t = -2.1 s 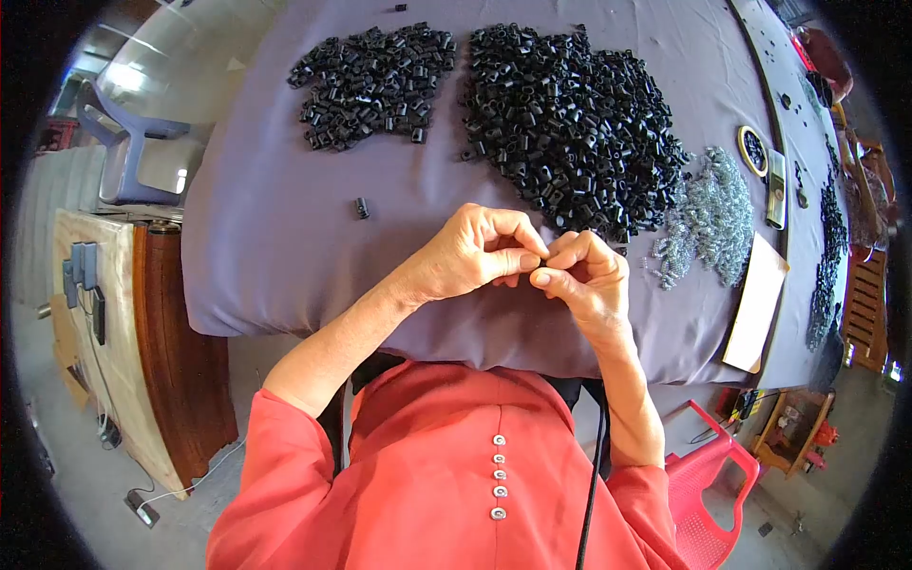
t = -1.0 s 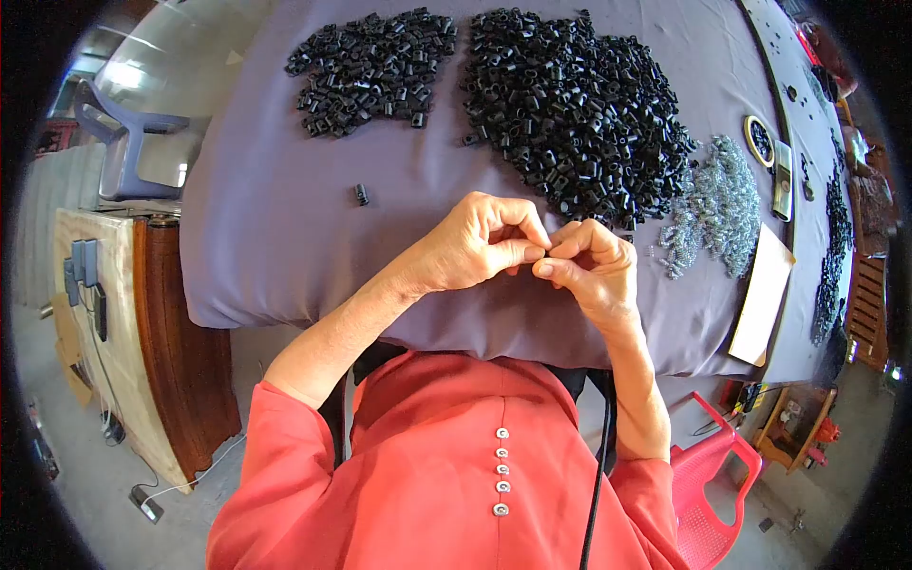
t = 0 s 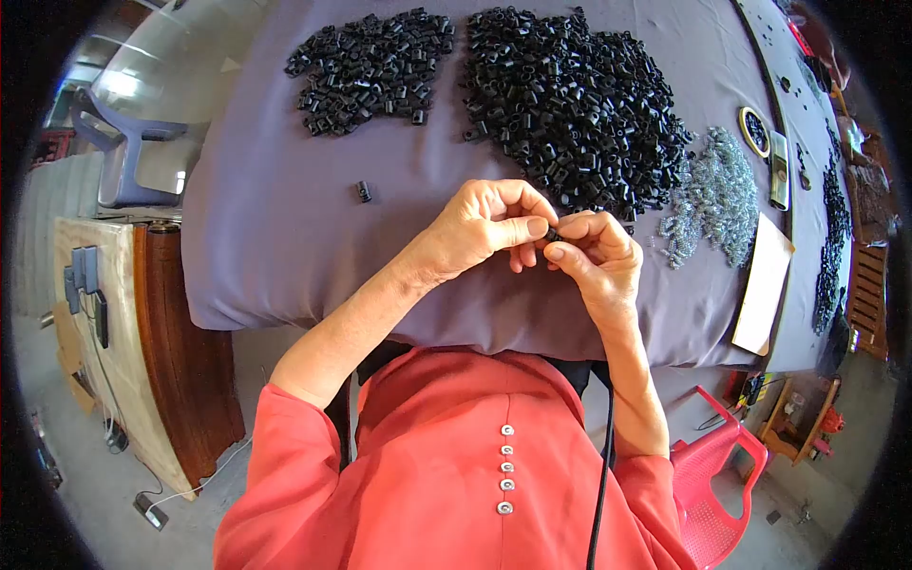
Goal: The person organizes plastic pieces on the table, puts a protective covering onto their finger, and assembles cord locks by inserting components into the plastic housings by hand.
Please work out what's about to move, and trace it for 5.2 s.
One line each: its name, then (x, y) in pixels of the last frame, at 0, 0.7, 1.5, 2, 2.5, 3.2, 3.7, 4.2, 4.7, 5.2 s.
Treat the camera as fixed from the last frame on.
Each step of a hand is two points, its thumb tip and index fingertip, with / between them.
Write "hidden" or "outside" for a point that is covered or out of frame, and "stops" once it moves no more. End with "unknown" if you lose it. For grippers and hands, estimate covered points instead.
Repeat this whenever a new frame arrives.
black plastic cord lock: (551, 234) (552, 227) (555, 224) (553, 222) (553, 219) (558, 219) (560, 219) (559, 216) (556, 216) (554, 225)
right hand: (549, 246)/(562, 233) (557, 239)/(561, 228) (565, 230)/(561, 220) (566, 223)/(556, 224) (566, 216)/(561, 221) (572, 212)/(560, 206) (579, 213)/(563, 210) (576, 212)/(562, 210) (570, 214)/(559, 213) (564, 219)/(567, 229)

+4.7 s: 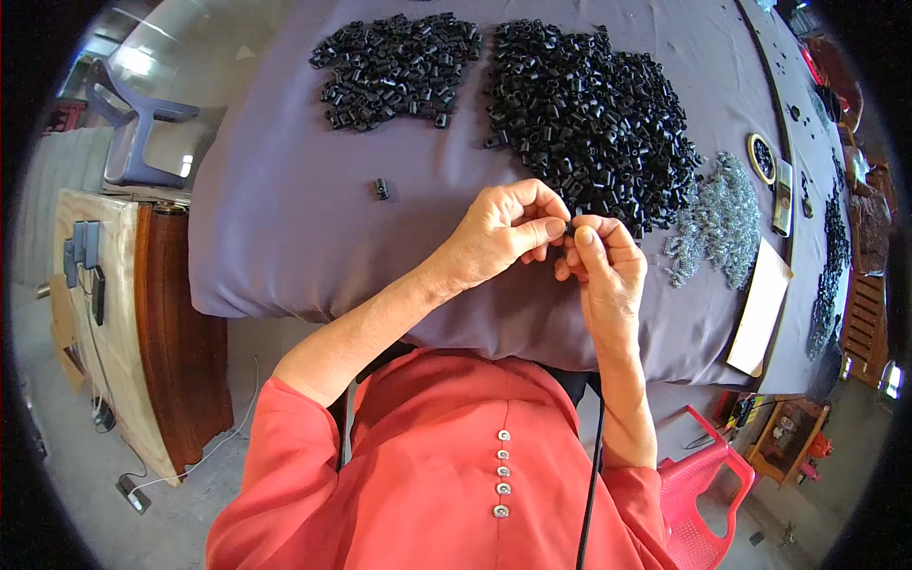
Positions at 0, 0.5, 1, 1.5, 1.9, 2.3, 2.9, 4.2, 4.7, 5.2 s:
black plastic cord lock: (570, 229) (567, 238) (568, 244) (568, 245) (567, 244) (569, 241) (567, 255) hidden hidden (442, 181)
left hand: (562, 225)/(563, 219) (565, 232)/(566, 229) (565, 238)/(567, 234) (564, 238)/(565, 237) (565, 242)/(564, 240) (570, 238)/(570, 232) (574, 240)/(571, 225) (454, 188)/(452, 178) (447, 188)/(447, 178) (444, 188)/(446, 174)
right hand: (583, 228)/(573, 226) (578, 232)/(580, 242) (570, 246)/(579, 249) (569, 246)/(577, 250) (570, 247)/(577, 251) (568, 245)/(575, 238) (546, 262)/(559, 240) (778, 235)/(778, 232) (770, 259)/(771, 257) (771, 259)/(772, 256)

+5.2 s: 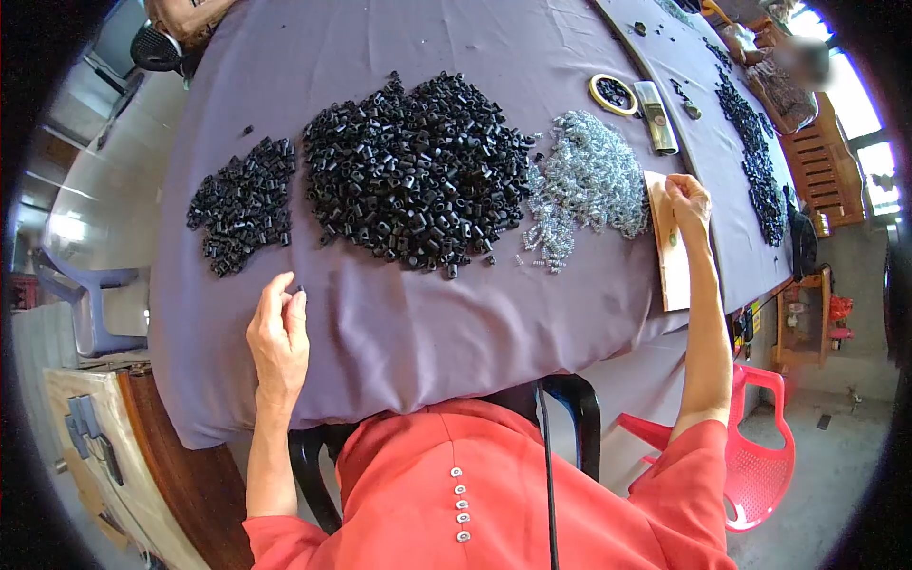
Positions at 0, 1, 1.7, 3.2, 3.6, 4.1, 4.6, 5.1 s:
gray protective finger cover: (691, 110) hidden (539, 200) (510, 262) (470, 263) (473, 295) (468, 258) (458, 264)
left hand: (295, 297)/(292, 285) (442, 375)/(448, 359) (475, 298)/(474, 282) (513, 294)/(512, 286) (491, 312)/(507, 292) (483, 342)/(499, 328) (472, 303)/(478, 285) (456, 294)/(458, 282)
right hand: (669, 182)/(669, 179) (695, 123)/(693, 109) (559, 232)/(548, 196) (521, 272)/(516, 241) (496, 277)/(488, 242) (470, 295)/(466, 264) (470, 266)/(458, 240) (458, 263)/(445, 247)

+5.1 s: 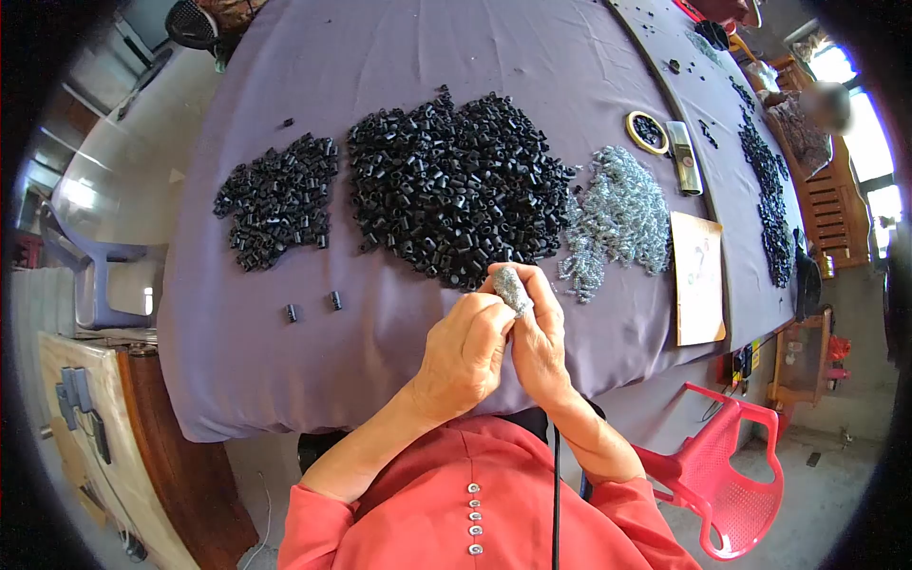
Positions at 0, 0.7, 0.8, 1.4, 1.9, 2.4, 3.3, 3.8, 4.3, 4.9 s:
gray protective finger cover: (512, 291) (503, 288) (507, 289) (508, 308) (505, 311) (504, 308) (473, 291) (475, 285) (529, 304) (590, 327)
left hand: (505, 319)/(512, 309) (494, 318)/(490, 312) (495, 317)/(493, 310) (503, 347)/(506, 342) (501, 334)/(496, 317) (496, 327)/(493, 325) (457, 308)/(461, 297) (488, 326)/(492, 308) (662, 328)/(678, 289) (483, 352)/(485, 344)
right hand: (507, 289)/(496, 272) (500, 290)/(493, 274) (504, 291)/(497, 277) (502, 304)/(500, 280) (510, 314)/(505, 280) (507, 316)/(501, 285) (477, 298)/(481, 285) (489, 299)/(481, 274) (654, 190)/(667, 151) (588, 321)/(576, 299)

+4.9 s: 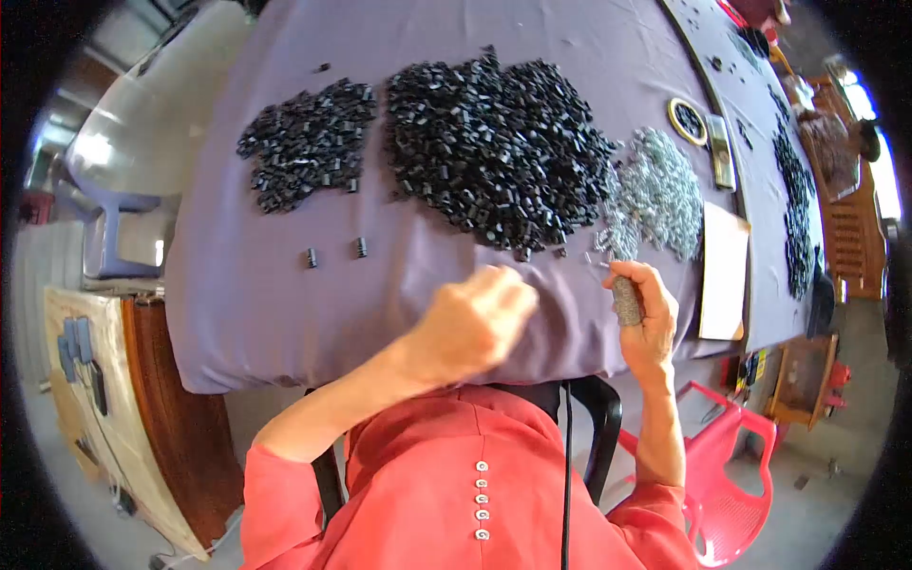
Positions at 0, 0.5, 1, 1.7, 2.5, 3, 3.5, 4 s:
gray protective finger cover: (626, 301) (605, 286) (585, 275) (583, 287) (581, 278) (575, 281) (523, 273) (503, 273)
black plastic cord lock: hidden hidden hidden hidden hidden (516, 232) (501, 243) (492, 237)
left hand: (517, 313)/(520, 305) (508, 273)/(503, 274) (505, 273)/(500, 274) (518, 177)/(519, 166) (525, 181)/(525, 177) (512, 239)/(516, 230) (500, 252)/(506, 232) (483, 239)/(487, 232)
right hand: (623, 295)/(614, 270) (608, 283)/(610, 264) (594, 269)/(596, 257) (587, 289)/(586, 264) (583, 277)/(582, 257) (568, 276)/(572, 255) (516, 262)/(519, 242) (503, 267)/(502, 241)

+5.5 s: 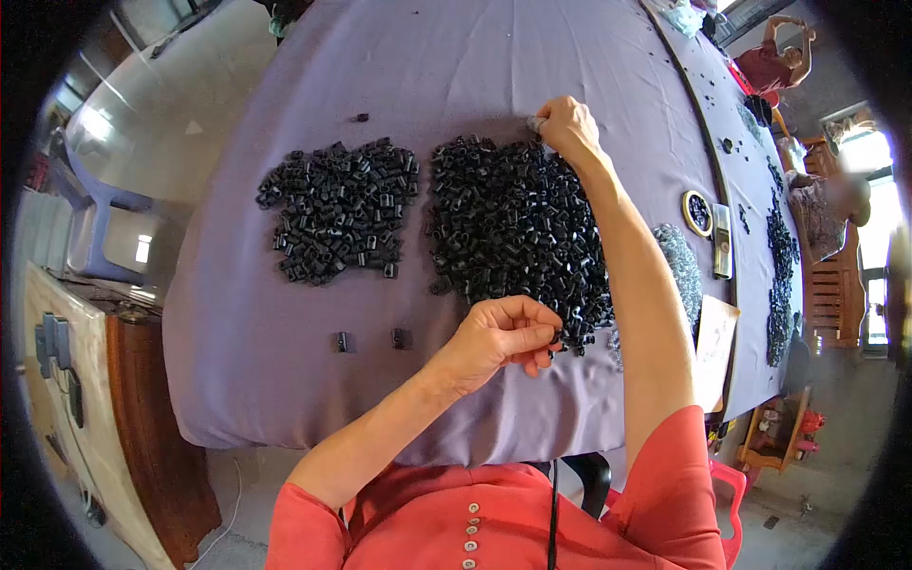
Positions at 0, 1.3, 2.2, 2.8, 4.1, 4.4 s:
gray protective finger cover: (536, 125) (579, 361) (574, 390) (565, 393) (537, 403) (532, 411)
black plastic cord lock: (557, 335) (561, 342) (569, 370) (560, 357) hidden hidden
left hand: (548, 331)/(556, 325) (556, 338)/(562, 336) (564, 375)/(568, 378) (563, 375)/(568, 354) (436, 368)/(434, 363) (376, 341)/(376, 337)
right hand: (543, 120)/(542, 121) (567, 348)/(568, 339) (571, 378)/(578, 381) (553, 382)/(565, 361) (518, 396)/(526, 368) (524, 406)/(522, 394)

